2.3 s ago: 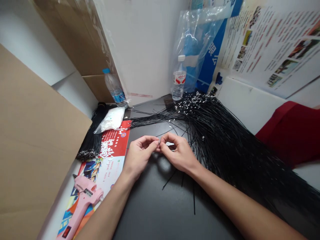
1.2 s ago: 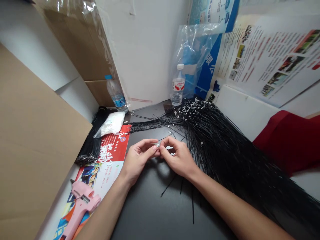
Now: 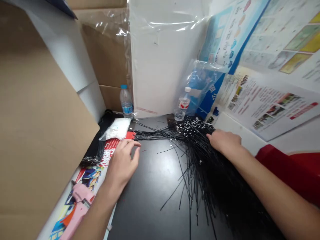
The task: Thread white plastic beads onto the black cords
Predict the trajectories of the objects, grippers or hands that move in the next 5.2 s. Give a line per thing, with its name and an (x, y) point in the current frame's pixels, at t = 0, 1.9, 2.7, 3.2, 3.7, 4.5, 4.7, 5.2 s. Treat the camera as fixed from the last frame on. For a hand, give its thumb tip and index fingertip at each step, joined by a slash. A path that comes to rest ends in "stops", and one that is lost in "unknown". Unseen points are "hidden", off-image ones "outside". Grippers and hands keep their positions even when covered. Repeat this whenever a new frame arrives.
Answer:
thin black cord: hidden hidden (167, 149) (162, 156) (161, 157) stops
left hand: (138, 148)/(142, 147) (125, 146)/(125, 147) (160, 156)/(158, 152) (160, 154)/(157, 152) (162, 157)/(160, 156) (161, 160)/(159, 157) (161, 159)/(159, 158) (158, 156)/(158, 157)
right hand: (209, 131)/(213, 135) (208, 120)/(210, 124) (168, 153)/(162, 151) (164, 160)/(157, 158) (161, 158)/(158, 159) (161, 161)/(160, 157) (164, 160)/(162, 162) (161, 161)/(160, 162)

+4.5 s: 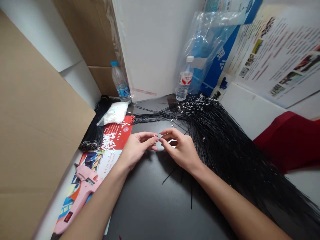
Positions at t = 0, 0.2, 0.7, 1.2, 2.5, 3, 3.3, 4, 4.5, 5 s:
right hand: (161, 140)/(160, 136) (163, 138)/(162, 140) (161, 139)/(160, 141) (160, 138)/(160, 142) (160, 139)/(158, 141) (158, 138)/(157, 140) (158, 138)/(157, 138) (161, 136)/(161, 139) (163, 140)/(163, 142) (161, 144)/(162, 147)

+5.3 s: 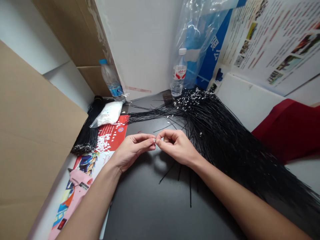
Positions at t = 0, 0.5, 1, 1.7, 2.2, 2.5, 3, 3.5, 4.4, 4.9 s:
thin black cord: (157, 139) (157, 140) (157, 140) (157, 138) (157, 135) (156, 136) (174, 127) hidden hidden hidden
thin black cord: hidden hidden hidden hidden hidden hidden hidden hidden (128, 96) (140, 112)
left hand: (158, 141)/(156, 139) (159, 141)/(157, 140) (160, 142)/(158, 140) (158, 135)/(155, 135) (159, 135)/(155, 135) (159, 135)/(155, 135) (143, 123)/(142, 120) (99, 145)/(106, 144) (126, 126)/(127, 127) (144, 130)/(142, 130)
right hand: (155, 142)/(157, 145) (157, 143)/(158, 146) (157, 142)/(158, 146) (157, 140)/(156, 140) (156, 138)/(156, 140) (156, 137)/(153, 139) (172, 124)/(179, 134) (169, 103)/(173, 105) (129, 94)/(127, 96) (179, 63)/(161, 71)

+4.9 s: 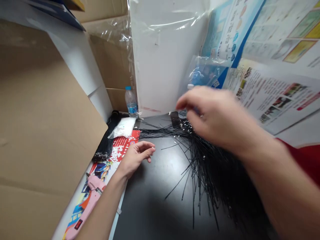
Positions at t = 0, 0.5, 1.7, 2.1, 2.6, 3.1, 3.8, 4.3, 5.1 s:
thin black cord: (155, 133) (165, 151) (165, 154) (165, 155) (164, 155) (165, 159) (166, 164) (166, 161) (165, 159)
white plastic bead: (154, 149) (159, 155) (160, 153) (163, 155) (163, 155) (164, 159) (165, 164) hidden hidden
left hand: (158, 149)/(155, 148) (163, 155)/(158, 152) (163, 152)/(160, 149) (165, 155)/(163, 154) (165, 155)/(162, 153) (167, 160)/(166, 158) (169, 165)/(168, 164) (170, 162)/(167, 160) (167, 158)/(164, 157)
right hand: (191, 112)/(178, 114) (167, 149)/(164, 156) (165, 154)/(163, 157) (166, 155)/(165, 156) (166, 156)/(163, 157) (165, 161)/(164, 165) (166, 166)/(166, 170) (166, 163)/(164, 168) (166, 160)/(165, 163)

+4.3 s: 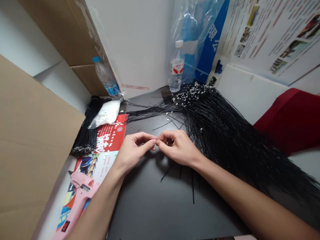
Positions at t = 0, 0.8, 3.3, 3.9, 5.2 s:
white plastic bead: hidden hidden hidden (145, 132) (153, 137)
left hand: (161, 141)/(158, 141) (158, 138)/(155, 137) (141, 128)/(140, 127) (149, 129)/(147, 129) (155, 137)/(155, 135)

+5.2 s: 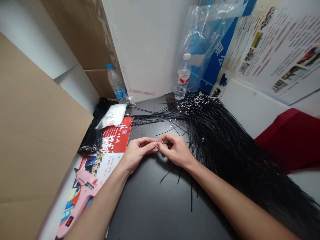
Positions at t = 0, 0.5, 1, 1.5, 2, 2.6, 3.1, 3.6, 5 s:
thin black cord: (158, 143) (157, 142) (158, 142) (156, 139) (156, 138) (157, 141) (157, 141) (204, 109) hidden
white plastic bead: (157, 143) (155, 142) (152, 139) (149, 136) (152, 135) (156, 140) hidden hidden hidden
left hand: (159, 143)/(158, 141) (158, 142)/(155, 140) (161, 141)/(158, 141) (152, 134)/(147, 134) (154, 135)/(151, 135) (158, 139)/(155, 139) (158, 139)/(155, 139) (125, 135)/(129, 133) (136, 131)/(136, 131)
right hand: (158, 144)/(158, 146) (158, 144)/(156, 146) (158, 144)/(157, 146) (157, 144)/(157, 140) (159, 141)/(158, 142) (158, 142)/(157, 144) (158, 142)/(157, 144) (204, 110)/(206, 113) unknown

